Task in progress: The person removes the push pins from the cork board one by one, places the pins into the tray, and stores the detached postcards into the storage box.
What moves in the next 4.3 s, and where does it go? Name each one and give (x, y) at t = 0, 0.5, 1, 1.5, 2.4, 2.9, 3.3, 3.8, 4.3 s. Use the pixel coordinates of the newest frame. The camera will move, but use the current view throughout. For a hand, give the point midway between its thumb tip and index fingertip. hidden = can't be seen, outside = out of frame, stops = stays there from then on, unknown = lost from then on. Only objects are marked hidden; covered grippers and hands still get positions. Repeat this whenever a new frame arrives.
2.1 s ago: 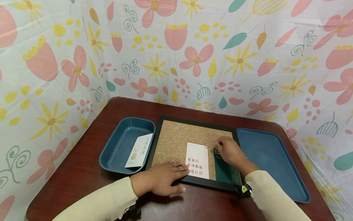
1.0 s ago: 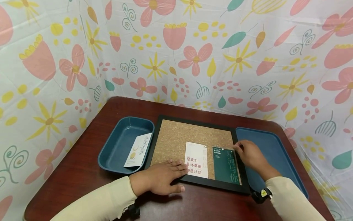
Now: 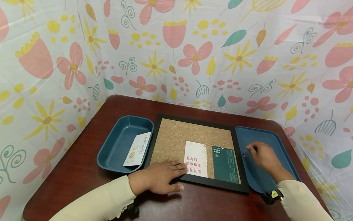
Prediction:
small metal push pin: (205, 145) (205, 145) (205, 145) (205, 145) (206, 145) (206, 143) (208, 142) (211, 140) (220, 139)
right hand: (253, 149) (247, 146) (228, 143) (213, 145) (211, 145) (211, 144) (214, 142) (217, 143) (225, 144)

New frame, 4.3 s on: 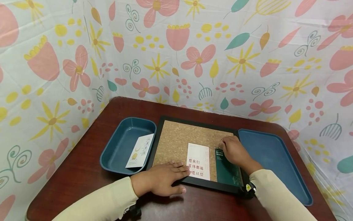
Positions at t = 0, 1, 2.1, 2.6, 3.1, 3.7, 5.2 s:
small metal push pin: (222, 142) (234, 145) (249, 152) (250, 152) hidden hidden (253, 159)
right hand: (227, 147) (240, 149) (255, 152) (255, 152) (244, 149) (225, 145) (215, 146)

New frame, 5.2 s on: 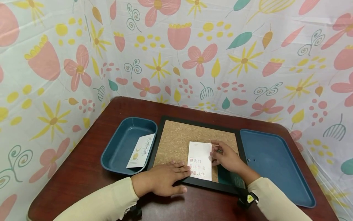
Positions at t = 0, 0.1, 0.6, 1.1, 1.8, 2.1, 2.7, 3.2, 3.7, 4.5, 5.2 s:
white postcard with red characters: (200, 161) (200, 161) (200, 161) (200, 159) (198, 156) (198, 155) (191, 153) (183, 151) (176, 149) (165, 149) (156, 148)
right hand: (216, 147) (217, 149) (216, 157) (216, 157) (215, 155) (215, 154) (209, 152) (200, 150) (194, 149) (183, 148) (173, 147)

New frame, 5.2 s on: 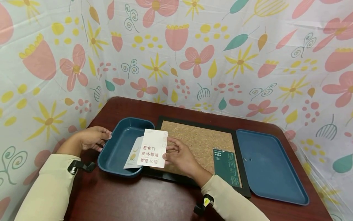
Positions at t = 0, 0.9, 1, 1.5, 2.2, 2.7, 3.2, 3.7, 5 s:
white postcard with red characters: (153, 148) (142, 149) (141, 149) (126, 152) stops
left hand: (118, 137) (118, 137) (118, 137) (118, 137) (118, 137) (118, 135) (127, 124) (174, 157) (223, 189)
right hand: (170, 147) (160, 147) (159, 147) (163, 148) (177, 147) (193, 147) (209, 146) (225, 146) (227, 151)

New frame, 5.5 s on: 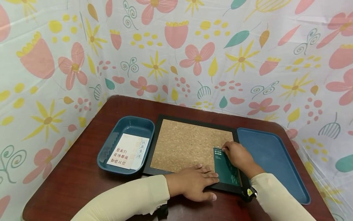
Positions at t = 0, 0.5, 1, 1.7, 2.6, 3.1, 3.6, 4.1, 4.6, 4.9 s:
dark green postcard: (226, 168) (226, 168) (226, 168) (226, 168) (226, 168) (227, 165) (227, 165) (228, 165) (225, 159) (224, 156)
small metal push pin: (223, 149) (229, 147) (239, 150) (247, 153) hidden hidden hidden hidden hidden hidden
right hand: (229, 149) (234, 148) (244, 152) (251, 153) (234, 151) (234, 147) (243, 157) (244, 160) (242, 157) (240, 154)

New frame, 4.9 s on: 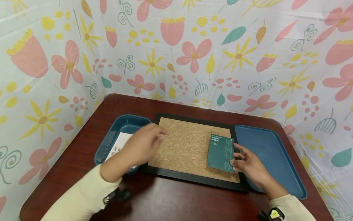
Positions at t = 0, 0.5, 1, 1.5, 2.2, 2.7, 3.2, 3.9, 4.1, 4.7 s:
dark green postcard: (221, 153) (216, 152) (207, 148) (200, 147) (191, 146) (184, 146) (178, 145) (170, 145) (167, 145) (158, 145)
left hand: (170, 136) (111, 130) (115, 136) stops
right hand: (238, 151) (233, 149) (224, 147) (217, 147) (207, 145) (200, 144) (195, 143) (187, 143) (185, 143) (175, 143)

